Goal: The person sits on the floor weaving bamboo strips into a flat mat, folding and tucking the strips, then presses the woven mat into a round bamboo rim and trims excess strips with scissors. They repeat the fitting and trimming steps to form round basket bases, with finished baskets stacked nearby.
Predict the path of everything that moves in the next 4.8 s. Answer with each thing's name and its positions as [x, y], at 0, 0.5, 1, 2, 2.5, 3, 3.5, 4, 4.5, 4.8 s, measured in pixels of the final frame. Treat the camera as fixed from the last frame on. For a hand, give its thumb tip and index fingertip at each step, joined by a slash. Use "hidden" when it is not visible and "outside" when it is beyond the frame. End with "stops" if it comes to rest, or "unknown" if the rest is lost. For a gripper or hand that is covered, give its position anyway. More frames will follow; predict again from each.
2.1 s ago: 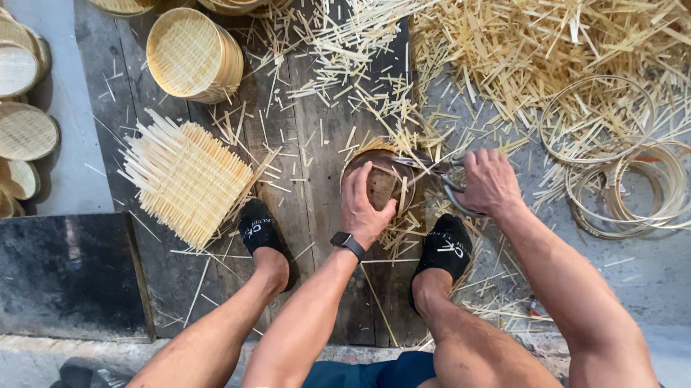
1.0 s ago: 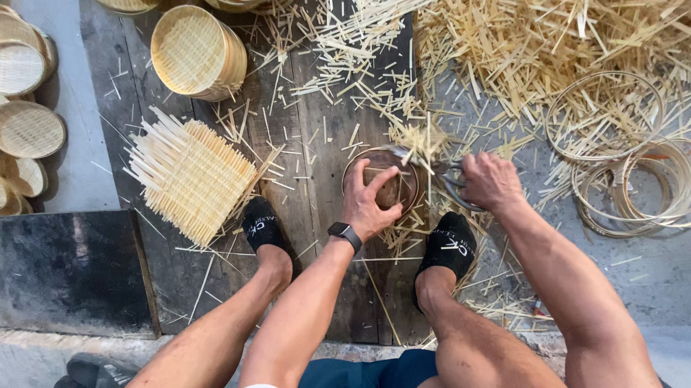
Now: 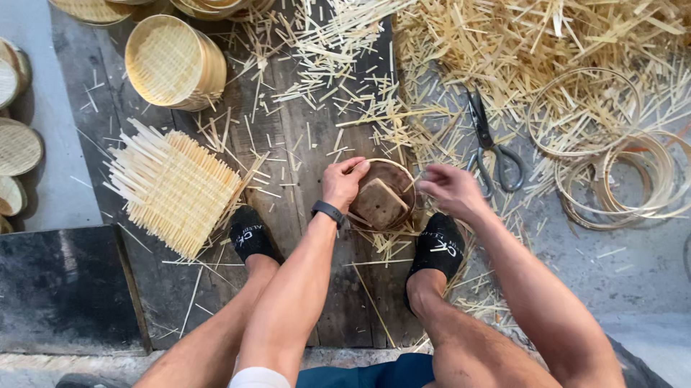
round wooden mold with block handle: [380, 196] [384, 197] [382, 196] [398, 193] [425, 210] [423, 218] [431, 220] [433, 220] [396, 195] [379, 180]
round woven bamboo basket: [380, 194] [384, 196] [382, 197] [381, 177] [331, 184] [322, 148] [154, 53] [167, 58] [161, 58] [161, 58]
left hand: [367, 163]/[363, 158] [355, 166]/[351, 162] [353, 186]/[350, 182] [371, 185]/[366, 167] [300, 156]/[299, 173] [326, 187]/[331, 175] [195, 89]/[195, 80] [202, 100]/[207, 95] [363, 172]/[361, 173] [324, 175]/[307, 154]
right hand: [422, 183]/[429, 167] [408, 186]/[411, 184] [413, 195]/[411, 197] [385, 201]/[406, 180] [447, 211]/[433, 207] [441, 217]/[427, 214] [449, 216]/[434, 214] [453, 216]/[437, 213] [427, 188]/[407, 187] [411, 184]/[405, 185]

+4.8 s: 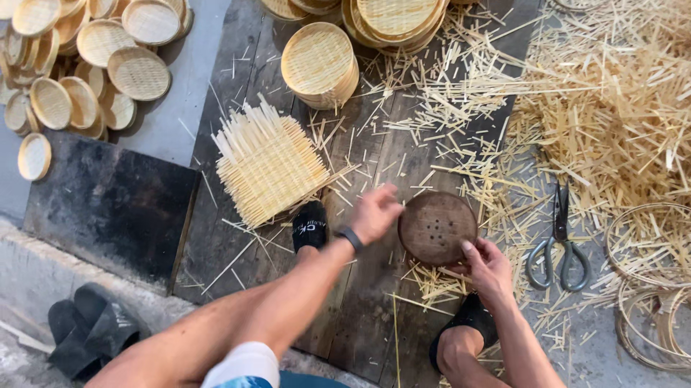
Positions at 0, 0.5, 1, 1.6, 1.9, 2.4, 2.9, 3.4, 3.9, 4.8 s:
square woven bamboo mat: [272, 166] [275, 164] [442, 232] [435, 227] [430, 226] [442, 230] stops
thin bamboo rim hoop: [659, 246] [659, 246] [659, 246] [659, 246] [659, 246] outside [568, 283] [483, 330] [460, 207] [450, 248]
left hand: [395, 203]/[388, 180] [253, 160]/[253, 158] [437, 281]/[450, 270] [394, 218]/[389, 208] [382, 211]/[361, 185] [353, 190]/[337, 171] [510, 254]/[526, 246] [457, 192]/[446, 254] [397, 168]/[426, 182] [416, 190]/[405, 211]
right hand: [472, 244]/[463, 242] [479, 262]/[468, 261] [482, 244]/[479, 233] [468, 238]/[476, 229] [542, 240]/[558, 236] [643, 279]/[643, 272] [576, 284]/[599, 269] [470, 268]/[466, 259] [562, 204]/[526, 208] [519, 216]/[515, 244]

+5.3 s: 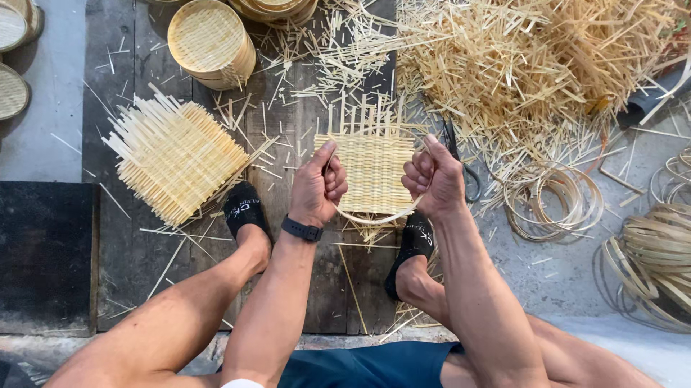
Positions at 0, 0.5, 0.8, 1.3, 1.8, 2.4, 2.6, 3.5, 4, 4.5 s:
large metal scissors: [458, 162] [458, 162] [458, 162] [458, 162] [458, 162] [458, 162] [458, 162] [458, 162] [458, 162] [453, 177]
thin bamboo rim hoop: [377, 178] [365, 175] [361, 178] [358, 176] [362, 177] [366, 176] [370, 176] [361, 184] stops
left hand: [327, 143]/[330, 165] [328, 162]/[326, 162] [330, 173]/[325, 168] [326, 171]/[321, 166] [329, 173]/[324, 169] [353, 148]/[351, 144] [359, 146]/[361, 144] [358, 150]/[353, 149] [361, 212]/[369, 206] [380, 204]/[365, 158]
right hand: [433, 136]/[434, 165] [398, 167]/[402, 163] [395, 172]/[399, 167] [392, 167]/[396, 163] [395, 170]/[399, 166] [350, 214]/[355, 162] [348, 206]/[348, 169] [391, 135]/[382, 138] [484, 190]/[484, 185] [449, 203]/[463, 190]

